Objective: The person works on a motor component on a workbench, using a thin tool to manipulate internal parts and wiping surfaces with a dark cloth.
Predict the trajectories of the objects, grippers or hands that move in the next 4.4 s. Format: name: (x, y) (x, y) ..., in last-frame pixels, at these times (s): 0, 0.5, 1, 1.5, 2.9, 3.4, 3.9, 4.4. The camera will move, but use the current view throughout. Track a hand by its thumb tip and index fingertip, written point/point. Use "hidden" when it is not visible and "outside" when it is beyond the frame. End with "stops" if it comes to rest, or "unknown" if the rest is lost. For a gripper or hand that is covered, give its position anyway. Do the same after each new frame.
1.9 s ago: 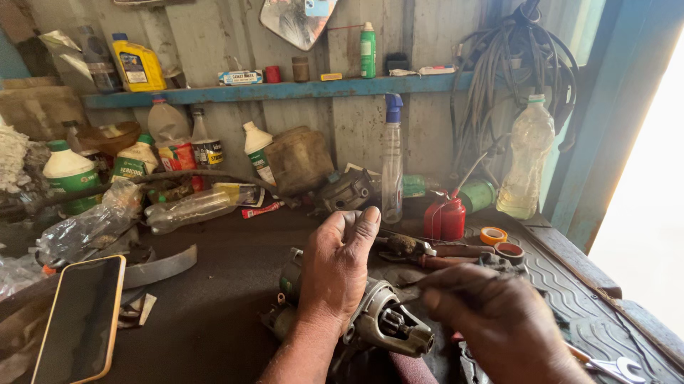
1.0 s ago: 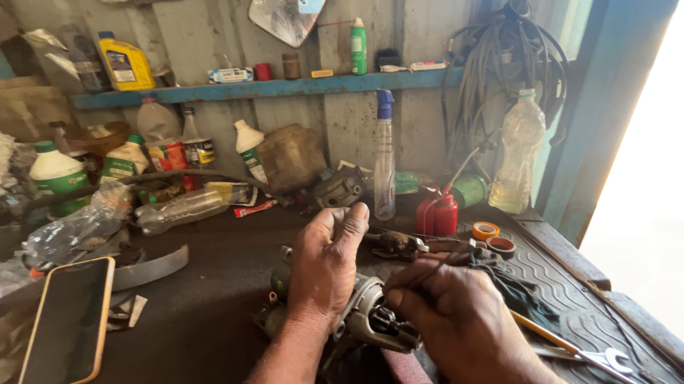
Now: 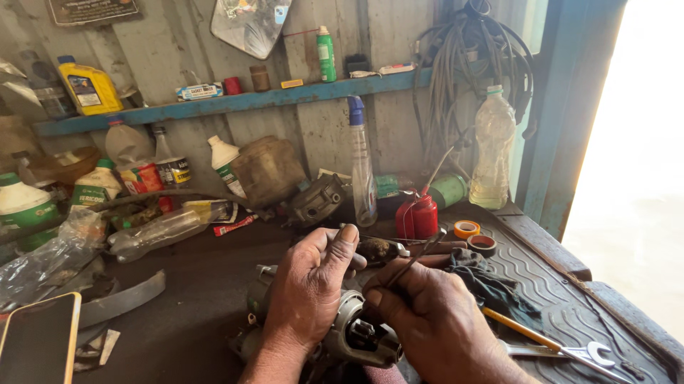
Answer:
thin metal tool with looped end: (406, 266) (401, 268) (404, 268) (406, 271) (401, 272) (435, 331) (448, 327) (441, 322)
right hand: (379, 300)/(374, 292) (369, 300)/(367, 295) (381, 297)/(381, 287) (380, 290)/(381, 291) (379, 297)/(377, 290) (391, 342)/(387, 324) (392, 335)/(389, 321) (384, 332)/(382, 322)

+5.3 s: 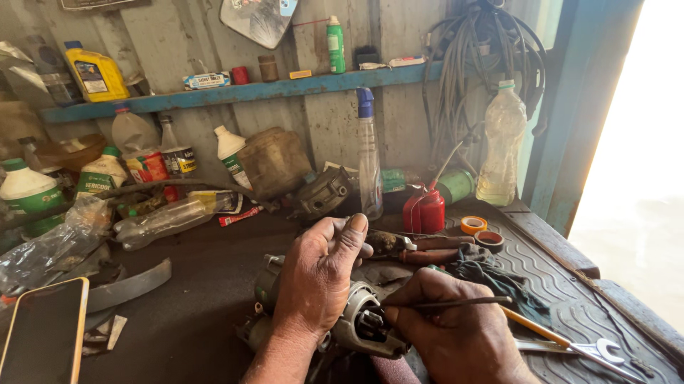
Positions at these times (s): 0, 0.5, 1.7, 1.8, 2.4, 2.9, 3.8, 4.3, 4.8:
thin metal tool with looped end: (444, 304) (497, 224) (435, 245) (437, 248) (522, 237) (506, 254) (446, 290) (439, 274) (418, 272)
dark blue cloth: (500, 281) (480, 277) (436, 320) (429, 317) (428, 296) (415, 293) (392, 291) (383, 302) (378, 314)
left hand: (362, 217)/(368, 238) (357, 221)/(362, 245) (404, 278)/(402, 250) (398, 270)/(398, 264) (380, 259)/(383, 258) (378, 252)/(382, 253) (372, 255)/(375, 257) (367, 245)/(372, 252) (384, 255)/(379, 253)
right hand: (393, 318)/(391, 308) (485, 235)/(476, 229) (415, 264)/(402, 264) (418, 266)/(408, 266) (505, 195)/(462, 240) (451, 242)/(443, 249) (406, 301)/(407, 300) (397, 296)/(394, 292) (382, 300)/(379, 295)

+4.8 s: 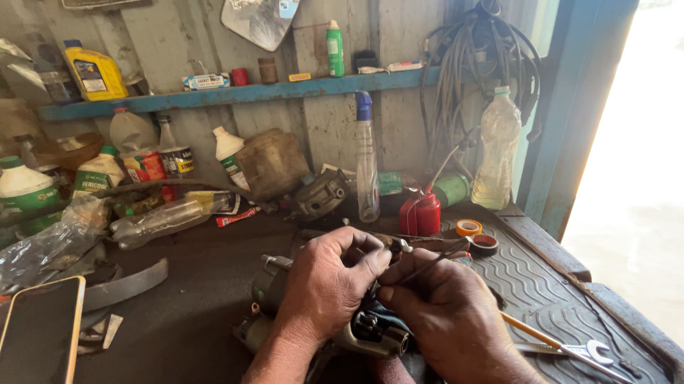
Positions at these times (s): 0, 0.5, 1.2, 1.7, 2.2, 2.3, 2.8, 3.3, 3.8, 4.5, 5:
thin metal tool with looped end: (419, 271) (442, 279) (425, 286) (414, 278) (416, 263) (426, 259) (406, 280) (427, 263) (419, 259) (425, 258) (426, 256)
dark blue cloth: (381, 309) (387, 292) (374, 285) (368, 287) (368, 286) (373, 285) (369, 280) (376, 288) (367, 284) (376, 290) (376, 287)
left hand: (386, 254)/(381, 252) (364, 252)/(370, 249) (364, 240)/(365, 239) (364, 242)/(363, 235) (365, 243)/(363, 235) (367, 246)/(364, 235) (365, 242)/(363, 232) (365, 245)/(365, 234) (364, 242)/(363, 231) (372, 249)/(371, 238) (368, 246)/(369, 235)
right hand: (383, 298)/(380, 293) (396, 294)/(398, 289) (386, 309)/(388, 308) (380, 307)/(386, 302) (383, 293)/(386, 283) (392, 282)/(397, 277) (383, 310)/(379, 300) (394, 285)/(398, 285) (382, 289)/(385, 287) (390, 281)/(395, 280) (388, 279)/(392, 279)

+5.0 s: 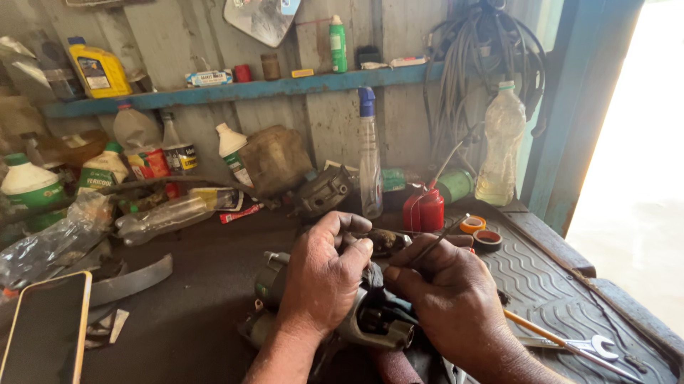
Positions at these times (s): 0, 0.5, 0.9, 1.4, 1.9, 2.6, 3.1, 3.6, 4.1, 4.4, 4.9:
thin metal tool with looped end: (425, 251) (421, 248) (406, 267) (418, 260) (432, 260) (451, 261) (483, 233) (425, 277) (429, 274) (427, 277) (423, 279)
dark blue cloth: (375, 283) (369, 282) (365, 281) (367, 283) (395, 296) (411, 294) (168, 177) (272, 244) stops
left hand: (367, 242)/(368, 231) (364, 242)/(366, 230) (364, 238)/(366, 227) (367, 237)/(369, 227) (363, 241)/(365, 229) (395, 267)/(393, 247) (230, 183)/(224, 181) (354, 238)/(349, 227) (358, 241)/(353, 232) stops
right hand: (387, 274)/(391, 275) (383, 277)/(383, 275) (372, 299)/(373, 290) (378, 287)/(379, 286) (419, 252)/(416, 257) (427, 262)/(421, 260) (439, 250)/(432, 245) (404, 288)/(397, 280) (395, 295)/(395, 288) (395, 295)/(394, 290) (387, 297)/(381, 295)

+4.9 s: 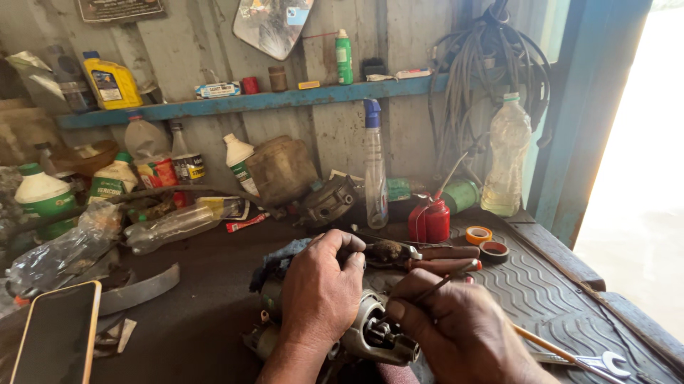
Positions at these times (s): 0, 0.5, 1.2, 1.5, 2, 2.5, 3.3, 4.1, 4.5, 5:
thin metal tool with looped end: (430, 291) (439, 305) (451, 310) (455, 292) (457, 298) (458, 297) (454, 330) (448, 332) (472, 303) (484, 308)
dark blue cloth: (280, 259) (282, 258) (277, 258) (277, 258) (279, 259) (278, 257) (276, 258) (275, 259) (273, 260) (388, 295)
left hand: (363, 252)/(359, 243) (363, 253)/(358, 245) (361, 251)/(356, 247) (361, 252)/(356, 248) (363, 252)/(358, 246) (359, 252)/(355, 247) (361, 251)/(356, 247) (359, 254)/(354, 247) (358, 250)/(352, 245) (385, 297)/(395, 274)
right hand: (393, 310)/(387, 308) (403, 314)/(408, 312) (422, 328)/(420, 320) (418, 318)/(414, 300) (414, 324)/(412, 313) (405, 317)/(406, 311) (408, 346)/(409, 339) (403, 347)/(406, 342) (411, 314)/(409, 311) (422, 325)/(427, 322)

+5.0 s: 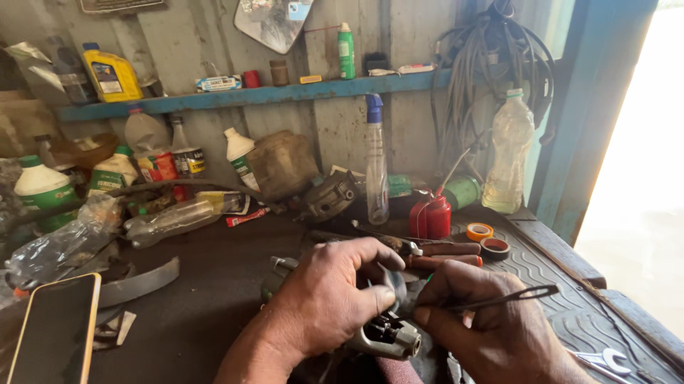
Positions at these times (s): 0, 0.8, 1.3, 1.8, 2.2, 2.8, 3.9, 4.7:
thin metal tool with looped end: (486, 303) (499, 279) (463, 297) (448, 292) (452, 294) (448, 302) (461, 285) (519, 251)
dark blue cloth: (391, 288) (397, 289) (389, 294) (378, 299) (386, 290) (381, 291) (392, 273) (311, 228)
left hand: (389, 290)/(399, 268) (379, 298)/(393, 278) (381, 291)/(382, 263) (386, 286)/(364, 259) (379, 283)/(375, 271) (385, 276)/(377, 267) (390, 259)/(384, 248) (246, 194)/(233, 184)
right hand: (425, 319)/(429, 316) (428, 292)/(424, 274) (411, 311)/(412, 308) (405, 315)/(423, 308) (406, 312)/(414, 310) (401, 320)/(417, 314) (401, 303)/(408, 303) (466, 249)/(467, 255)

